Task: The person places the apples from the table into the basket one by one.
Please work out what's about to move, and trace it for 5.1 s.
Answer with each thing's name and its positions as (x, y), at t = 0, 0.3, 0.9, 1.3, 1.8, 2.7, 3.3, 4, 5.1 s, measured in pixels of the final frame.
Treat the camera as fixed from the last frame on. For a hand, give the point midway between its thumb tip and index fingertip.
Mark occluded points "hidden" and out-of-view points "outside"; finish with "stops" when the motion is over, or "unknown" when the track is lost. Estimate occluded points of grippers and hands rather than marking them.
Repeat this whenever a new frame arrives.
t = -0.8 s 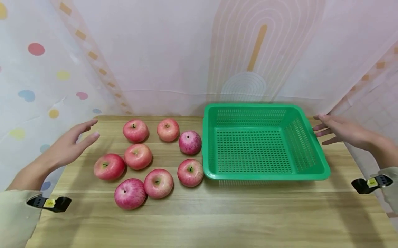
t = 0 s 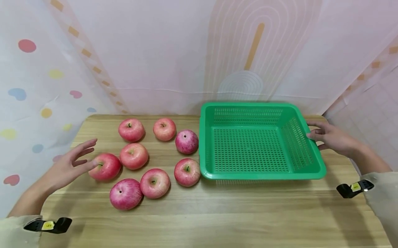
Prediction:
red apple: (104, 167) (104, 167) (105, 167) (106, 166) (105, 166) (104, 166) (98, 160) (101, 142) (138, 124)
left hand: (89, 149) (96, 152) (105, 158) (106, 159) (107, 160) (105, 159) (99, 153) (104, 137) (141, 119)

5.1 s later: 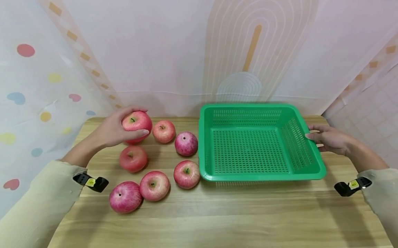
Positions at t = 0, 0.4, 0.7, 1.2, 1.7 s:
red apple: (137, 126) (148, 118) (154, 113) (175, 106) (196, 100)
left hand: (140, 121) (149, 114) (157, 109) (175, 102) (196, 97)

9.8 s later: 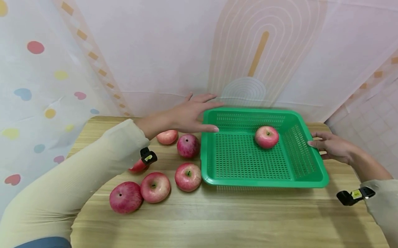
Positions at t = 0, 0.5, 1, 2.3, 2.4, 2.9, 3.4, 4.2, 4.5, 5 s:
left hand: (212, 117) (198, 116) (183, 113) (144, 110) (142, 109) (131, 110) (126, 115) (132, 124) (133, 126) (134, 128)

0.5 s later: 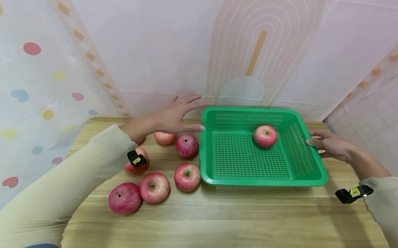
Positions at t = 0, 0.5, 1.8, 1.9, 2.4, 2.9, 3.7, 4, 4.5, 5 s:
red apple: (141, 140) (141, 140) (141, 140) (141, 140) (141, 140) (141, 140) (133, 134) stops
left hand: (197, 116) (181, 113) (143, 110) (140, 109) (129, 110) (124, 115) (130, 125) stops

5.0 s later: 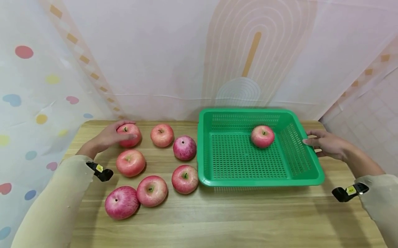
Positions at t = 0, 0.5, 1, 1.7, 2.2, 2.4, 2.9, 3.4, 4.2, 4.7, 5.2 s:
red apple: (129, 135) (126, 134) (123, 132) (118, 128) (119, 127) (120, 126) (122, 124) (125, 121) (135, 115) (145, 112) (159, 108)
left hand: (128, 129) (125, 127) (122, 124) (117, 121) (119, 120) (119, 120) (122, 118) (125, 116) (137, 109) (146, 106) (161, 103)

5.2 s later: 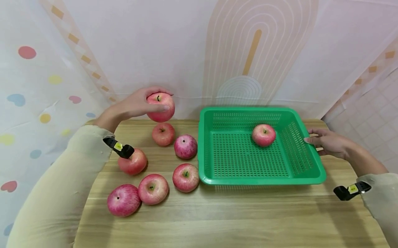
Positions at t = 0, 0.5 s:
red apple: (160, 107) (170, 104)
left hand: (162, 102) (171, 100)

